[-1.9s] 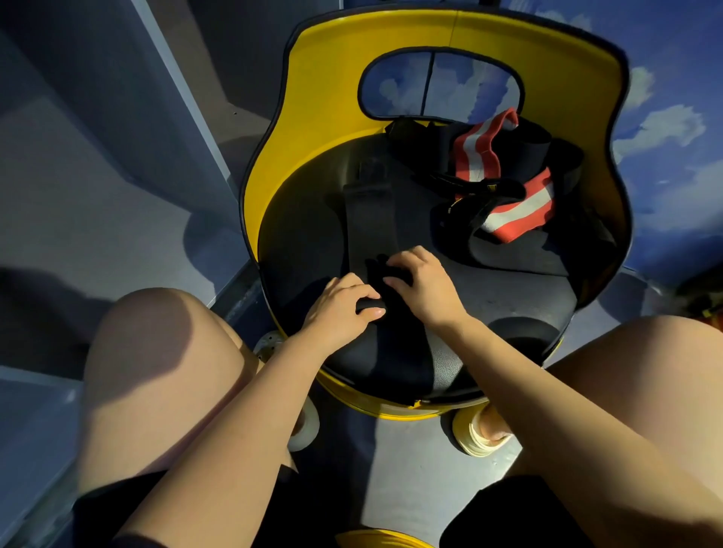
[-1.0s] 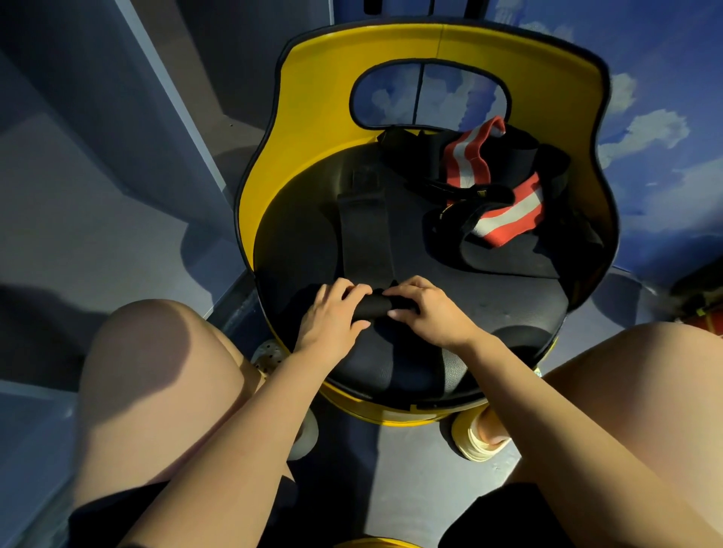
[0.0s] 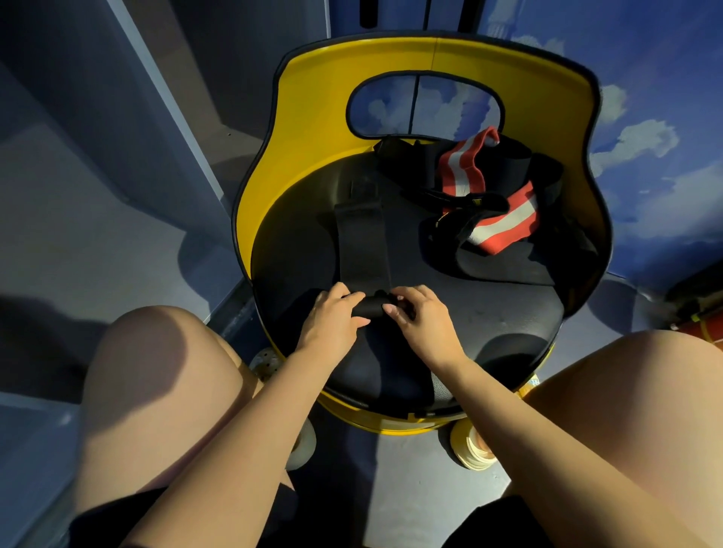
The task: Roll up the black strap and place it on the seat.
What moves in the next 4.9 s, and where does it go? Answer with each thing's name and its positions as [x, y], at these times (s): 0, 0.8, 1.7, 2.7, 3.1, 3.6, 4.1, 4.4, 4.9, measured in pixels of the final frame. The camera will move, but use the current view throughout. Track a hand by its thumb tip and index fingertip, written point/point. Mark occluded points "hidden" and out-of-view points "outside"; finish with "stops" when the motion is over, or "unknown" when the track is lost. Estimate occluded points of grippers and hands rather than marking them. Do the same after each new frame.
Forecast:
black strap with yellow lettering: [365, 266] [364, 270] [368, 267] [366, 281] [370, 286] [369, 297] [370, 292] [370, 288] [371, 276]
left hand: [364, 311]/[359, 284] [362, 315]/[367, 279] [370, 316]/[369, 279] [370, 316]/[361, 287] [368, 321]/[368, 283] [372, 327]/[368, 287] [372, 317]/[370, 281] stops
right hand: [386, 304]/[390, 288] [381, 317]/[379, 290] [383, 322]/[371, 291] [380, 329]/[367, 299] [377, 320]/[369, 285] [378, 333]/[371, 293] [387, 274]/[392, 277] [377, 254]/[390, 275] [385, 246]/[387, 230]

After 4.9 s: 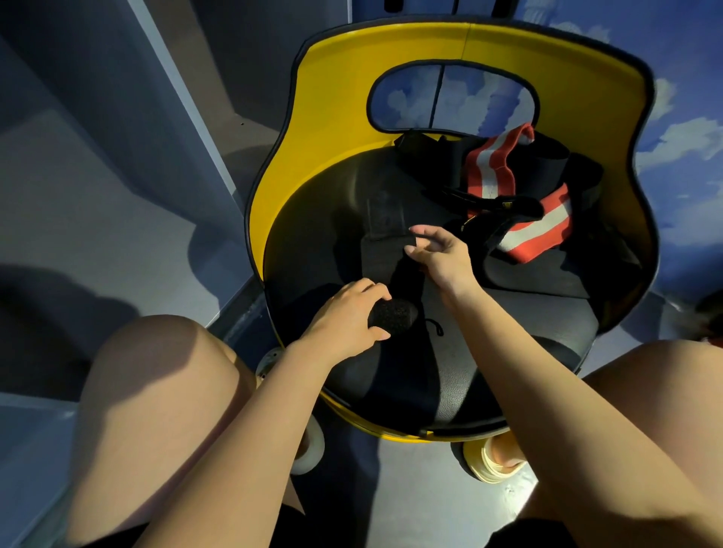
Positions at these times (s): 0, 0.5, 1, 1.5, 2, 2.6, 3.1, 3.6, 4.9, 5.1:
black strap with yellow lettering: [391, 282] [387, 279] [390, 282] [393, 280] [394, 273] [387, 259] [390, 241] [387, 227] [389, 223] [382, 215]
left hand: [389, 327]/[390, 295] [390, 324]/[392, 291] [392, 323]/[389, 287] [394, 304]/[388, 272] [388, 300]/[390, 254] [386, 272]/[385, 246] [396, 267]/[388, 224] [385, 251]/[380, 221] [384, 249]/[385, 198] [378, 241]/[379, 193]
right hand: [407, 251]/[410, 233] [396, 250]/[401, 230] [396, 299]/[393, 275] [413, 332]/[400, 290] [411, 296]/[399, 261] [400, 290]/[399, 247] [402, 261]/[393, 230] [392, 251]/[392, 216] [384, 253]/[389, 213] [375, 246]/[385, 208]

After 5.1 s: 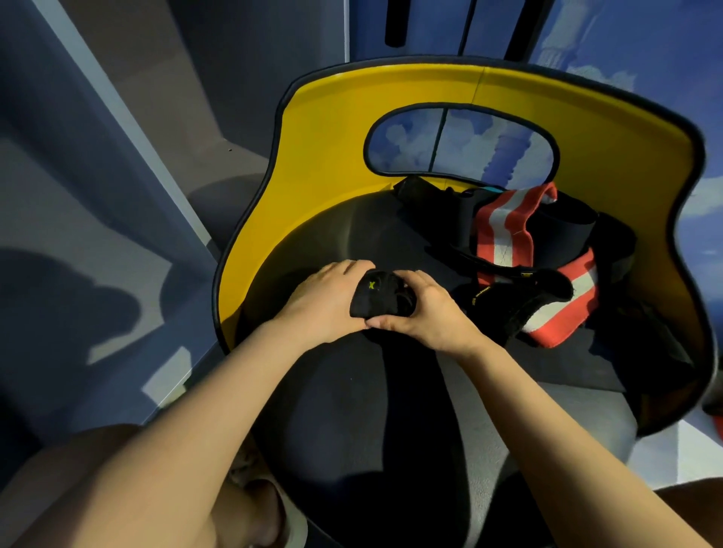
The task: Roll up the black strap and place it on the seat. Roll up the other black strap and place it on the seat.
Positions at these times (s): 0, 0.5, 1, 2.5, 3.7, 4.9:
black strap with yellow lettering: [380, 295] [331, 278] [285, 252] [271, 244] stops
long black strap: [514, 302] [514, 302] [514, 302] [507, 252] [447, 213] [393, 237]
left hand: [374, 316]/[376, 257] [330, 309]/[332, 243] [288, 266]/[285, 217] [468, 282]/[468, 261] [437, 181]/[419, 190] [375, 234]/[384, 199]
right hand: [370, 325]/[382, 274] [341, 310]/[360, 284] [280, 277]/[299, 255] [525, 257]/[520, 259] [448, 220]/[446, 205] [408, 193]/[415, 182]

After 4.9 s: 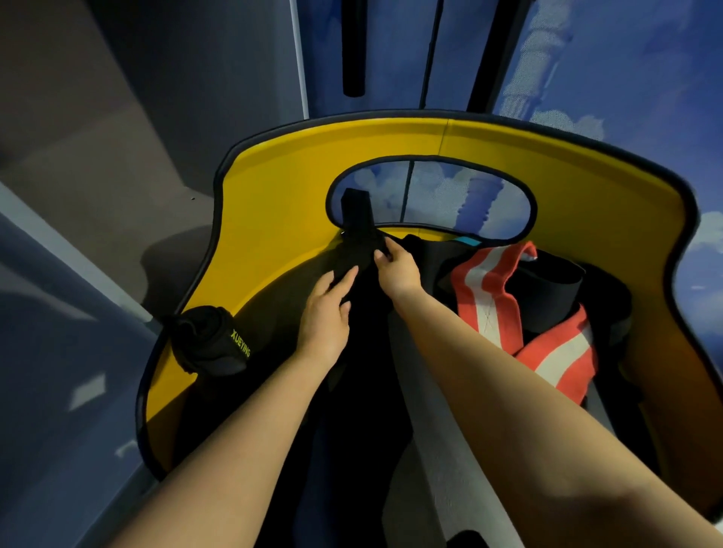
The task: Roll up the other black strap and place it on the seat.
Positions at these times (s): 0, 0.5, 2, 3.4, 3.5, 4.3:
long black strap: [361, 311] [383, 324] [411, 402] stops
long black strap: [549, 290] [549, 290] [482, 222] [528, 239] [528, 245] [488, 208]
red and white striped strap: [522, 330] [522, 330] [560, 417] [596, 406] stops
left hand: [343, 301]/[351, 260] [353, 307]/[366, 258] [489, 189]/[482, 167] [429, 286]/[440, 286] [454, 288]/[452, 282] [457, 191]/[443, 190]
right hand: [378, 251]/[385, 237] [416, 273]/[425, 236] [533, 308]/[541, 276] [588, 275]/[591, 244] [594, 275]/[596, 240] [530, 309]/[560, 262]

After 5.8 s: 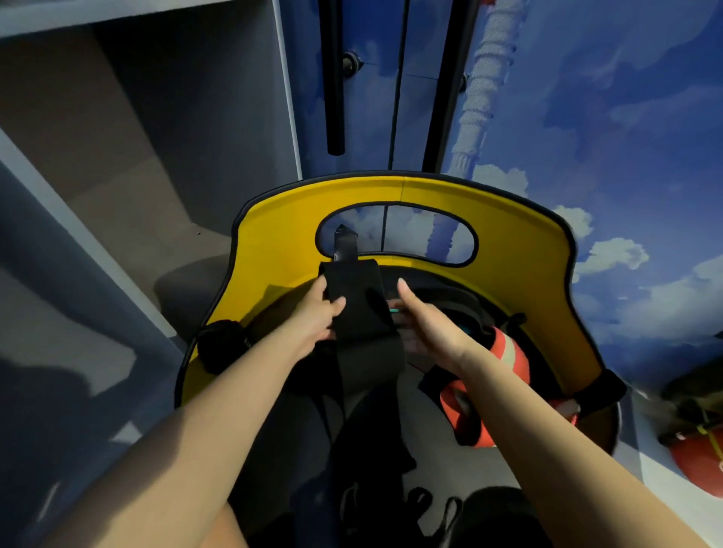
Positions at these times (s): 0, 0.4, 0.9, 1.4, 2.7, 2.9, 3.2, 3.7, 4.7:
long black strap: [366, 328] [360, 348] [362, 349] [353, 353] [371, 361] [361, 362] [362, 365] [363, 377] [364, 405]
left hand: [346, 301]/[329, 274] [346, 275]/[328, 291] [346, 280]/[333, 269] [334, 297]/[325, 278] [338, 328]/[327, 315] [343, 326]/[334, 318] [343, 343]/[328, 316] [353, 356]/[332, 338] [352, 392]/[333, 372]
right hand: [397, 282]/[371, 309] [363, 286]/[361, 288] [371, 284]/[370, 263] [366, 279]/[366, 261] [383, 305]/[386, 331] [368, 319]/[368, 330] [372, 327]/[377, 316] [366, 348]/[375, 345] [386, 380]/[377, 387]

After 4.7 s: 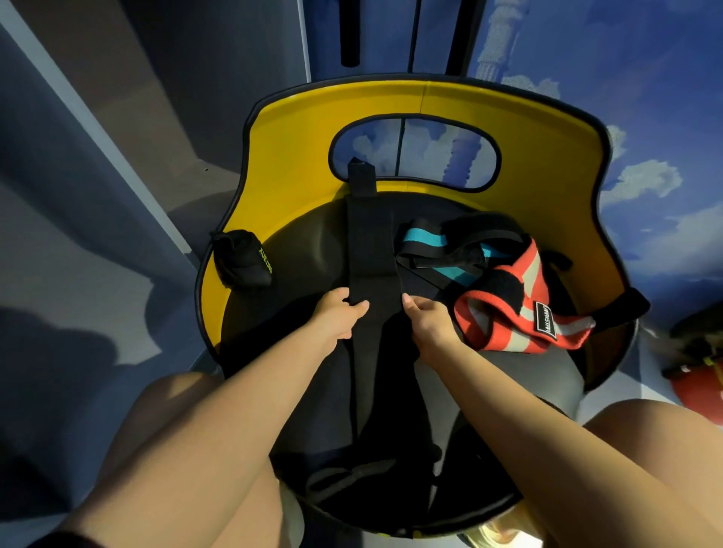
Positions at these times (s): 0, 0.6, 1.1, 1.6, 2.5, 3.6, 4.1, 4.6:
long black strap: [378, 316] [378, 308] [379, 310] [381, 313] [385, 329] [385, 331] [383, 322] [383, 319]
left hand: [367, 301]/[348, 286] [368, 302]/[356, 289] [362, 314]/[350, 293] [379, 391]/[371, 382] [409, 458]/[407, 448] [401, 458]/[403, 439] [398, 427]/[396, 424] [391, 442]/[387, 412]
right hand: [401, 294]/[391, 302] [401, 313]/[408, 300] [389, 372]/[399, 331] [404, 384]/[417, 361] [430, 462]/[426, 416] [410, 467]/[408, 443] [412, 428]/[413, 424] [412, 420]/[415, 417]

